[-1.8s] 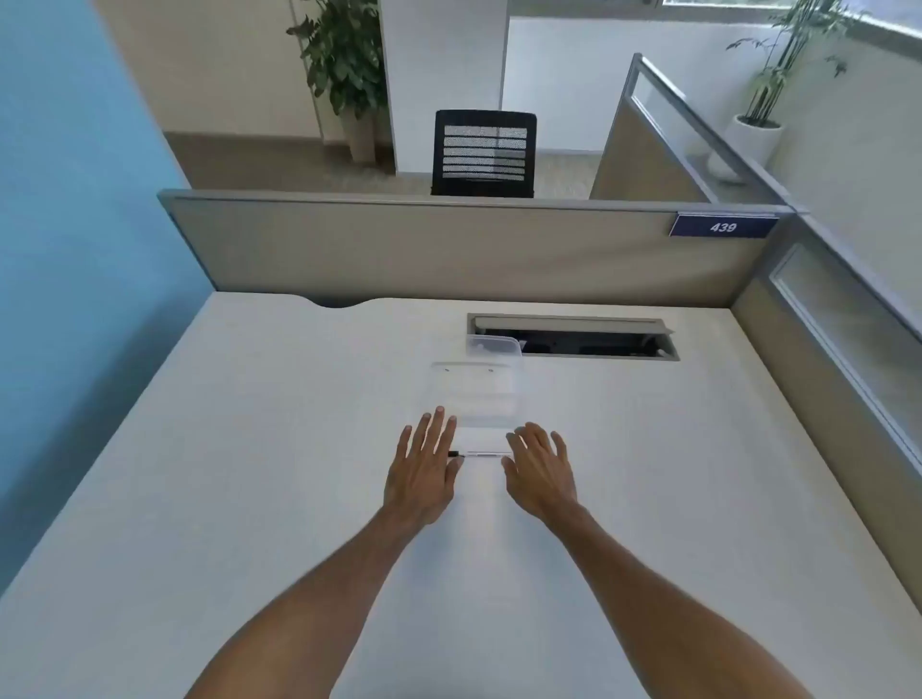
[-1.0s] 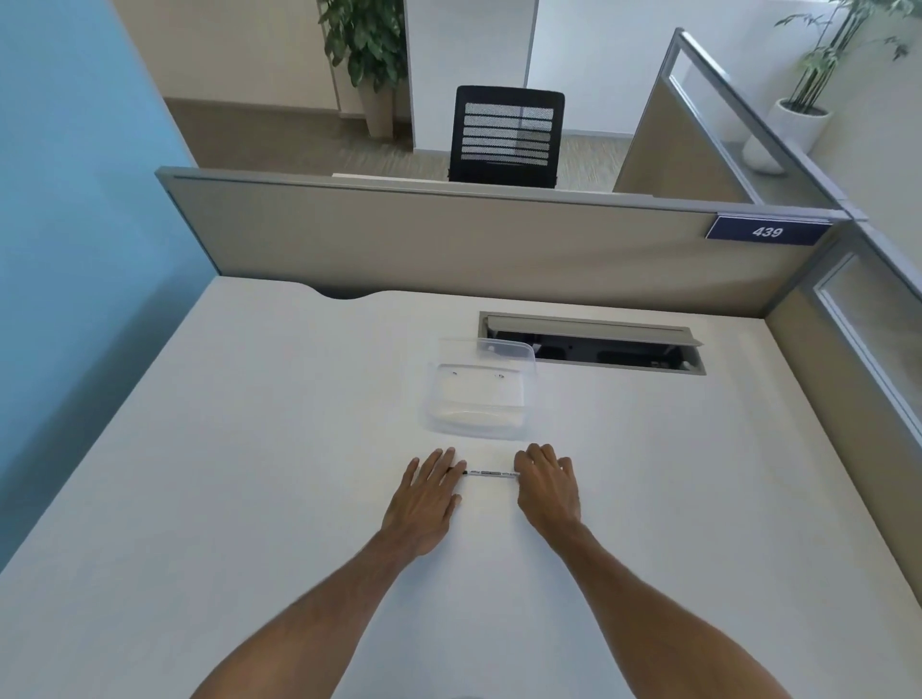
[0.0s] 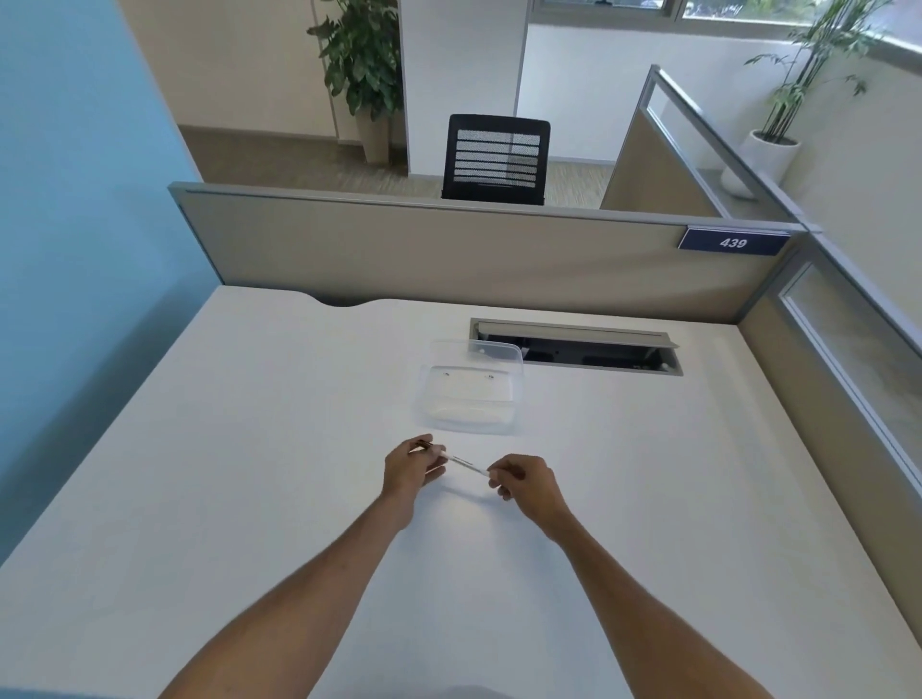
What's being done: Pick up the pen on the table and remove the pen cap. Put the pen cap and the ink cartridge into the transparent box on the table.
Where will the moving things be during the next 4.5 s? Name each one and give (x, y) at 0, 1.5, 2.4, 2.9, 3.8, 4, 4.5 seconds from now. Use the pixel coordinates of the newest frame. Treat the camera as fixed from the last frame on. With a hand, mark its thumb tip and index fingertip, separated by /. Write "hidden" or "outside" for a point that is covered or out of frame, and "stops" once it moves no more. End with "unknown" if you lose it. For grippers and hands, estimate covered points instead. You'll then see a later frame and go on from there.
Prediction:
white pen with black end: (464, 463) (452, 430) (448, 437) (436, 446) (427, 452) stops
short black pen cap: hidden hidden hidden hidden (487, 470) (505, 456) (513, 455)
left hand: (438, 455)/(435, 447) (462, 438)/(470, 437) (452, 442)/(467, 439) (443, 449)/(454, 446) (431, 454)/(437, 451) stops
right hand: (501, 475)/(497, 481) (474, 465)/(470, 497) (471, 471)/(467, 502) (477, 487)/(473, 513) (500, 477)/(497, 479) (515, 464)/(517, 467) (521, 460)/(526, 463)

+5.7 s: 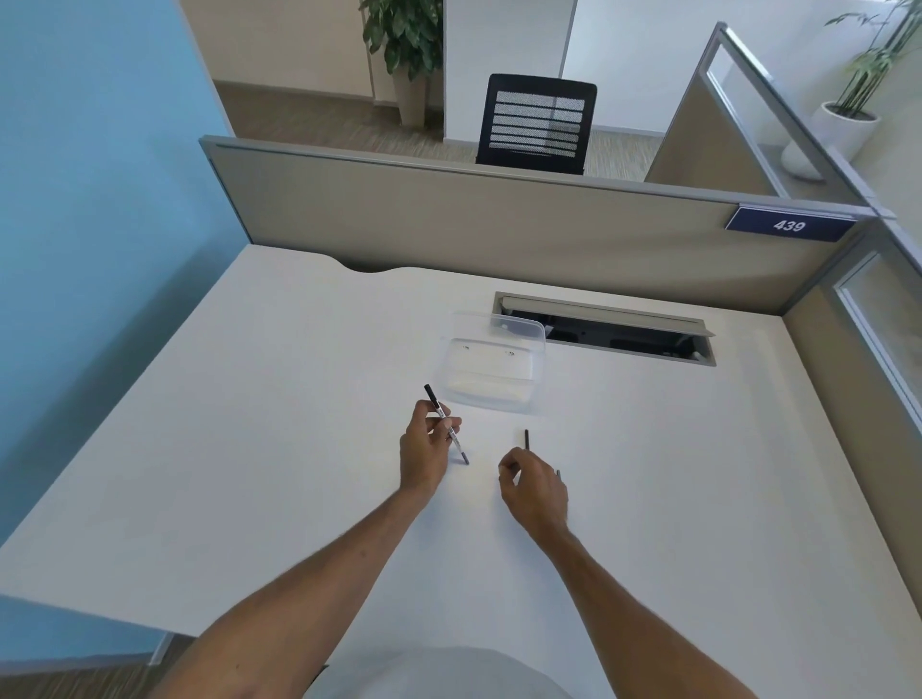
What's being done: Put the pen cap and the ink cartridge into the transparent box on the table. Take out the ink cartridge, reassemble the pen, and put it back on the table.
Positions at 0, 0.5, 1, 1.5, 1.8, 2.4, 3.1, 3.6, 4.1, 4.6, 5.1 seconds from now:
white pen with black end: (444, 419) (428, 391) (409, 412) (410, 425) (417, 414) (414, 402) (417, 409) (433, 425) (469, 445) (466, 447) (469, 437)
thin dark ink cartridge: (465, 458) (476, 461) (469, 458) (461, 452) (459, 416) (468, 352) (448, 360) stops
thin dark ink cartridge: (561, 490) (561, 490) (561, 490) (561, 490) (561, 490) (561, 490) (561, 490) (561, 490) (561, 490) (564, 481) (544, 455)
left hand: (448, 422)/(445, 422) (429, 397)/(428, 390) (410, 417)/(412, 410) (409, 424)/(413, 418) (414, 416)/(421, 408) (413, 400)/(418, 399) (418, 408)/(424, 408) (434, 429)/(440, 425) (470, 450)/(472, 442) (471, 454)/(470, 445) (474, 443)/(473, 431)
right hand: (516, 471)/(509, 472) (513, 460)/(508, 464) (488, 448)/(489, 450) (476, 453)/(478, 456) (470, 422)/(468, 425) (473, 336)/(483, 339) (484, 334)/(489, 333) (550, 411)/(548, 421) (576, 483)/(579, 482) (577, 492)/(575, 494) (551, 466)/(551, 468)

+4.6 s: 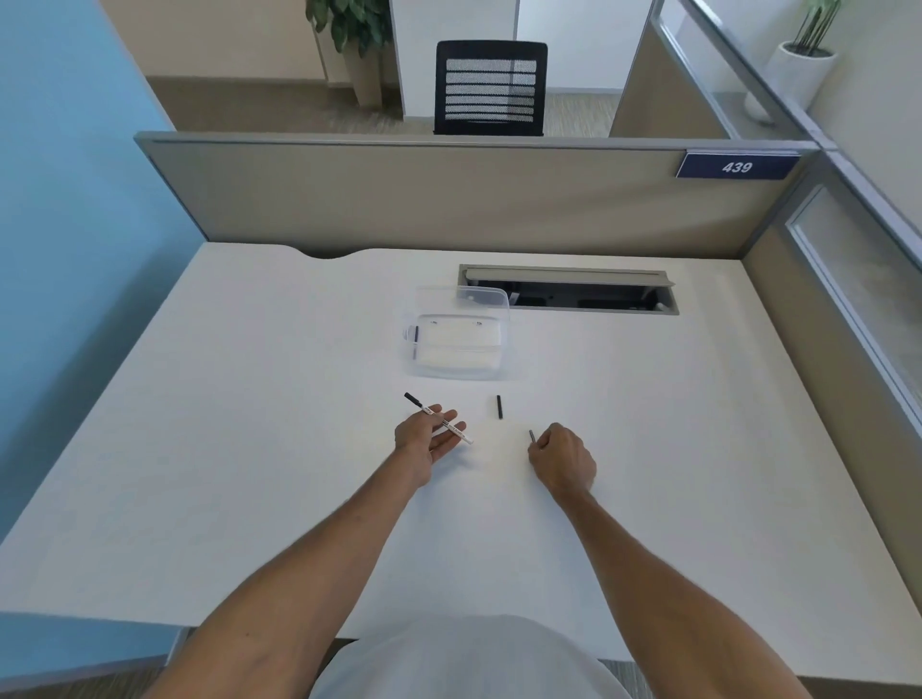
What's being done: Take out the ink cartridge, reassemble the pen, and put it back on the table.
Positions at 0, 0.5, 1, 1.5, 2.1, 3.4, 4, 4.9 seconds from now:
white pen with black end: (438, 418) (439, 407) (432, 402) (433, 403) (429, 396) (411, 384) stops
short black pen cap: (500, 406) (500, 406) hidden hidden hidden (499, 405) (484, 398) (453, 395)
thin dark ink cartridge: (533, 438) (509, 415) (472, 421) (472, 422) (474, 410) hidden hidden hidden
left hand: (442, 424)/(443, 416) (444, 413)/(443, 401) (439, 405)/(438, 398) (440, 406)/(439, 399) (433, 400)/(433, 394) (417, 385)/(416, 380) stops
right hand: (548, 448)/(547, 450) (520, 426)/(520, 427) (482, 430)/(483, 428) (483, 429)/(485, 428) (466, 408)/(465, 407) (506, 414)/(507, 404) (500, 400)/(500, 405) (465, 402)/(467, 401)

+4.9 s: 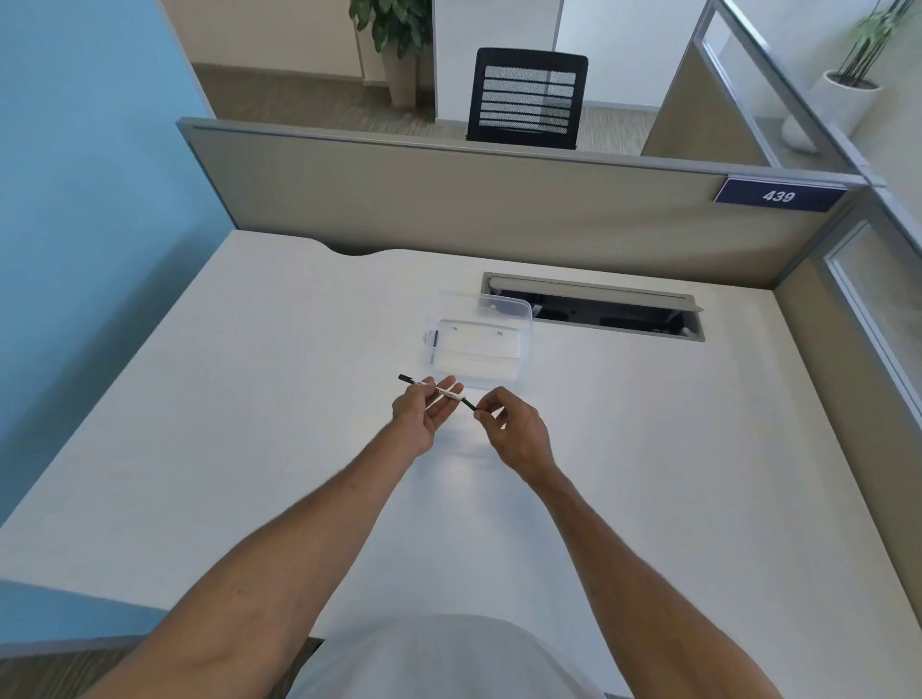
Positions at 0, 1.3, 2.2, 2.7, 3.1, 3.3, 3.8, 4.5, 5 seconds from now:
white pen with black end: (432, 388) (438, 394) (461, 394) (484, 395) (507, 406) (523, 410) (511, 418) (518, 418) (525, 406)
short black pen cap: (470, 405) (478, 408) hidden hidden (549, 389) (562, 395) stops
left hand: (436, 391)/(438, 383) (442, 396)/(438, 389) (466, 396)/(464, 393) (459, 405)/(460, 402) (482, 420)/(482, 418) (496, 431)/(489, 424) (500, 429)/(507, 435) (491, 419)/(509, 430) (488, 422)/(499, 424)
right hand: (482, 413)/(484, 412) (483, 417)/(487, 406) (505, 409)/(504, 406) (528, 392)/(523, 396) (549, 378)/(528, 384) (574, 384)/(532, 379) (563, 388)/(557, 409) (559, 391)/(565, 410) (568, 380)/(548, 392)

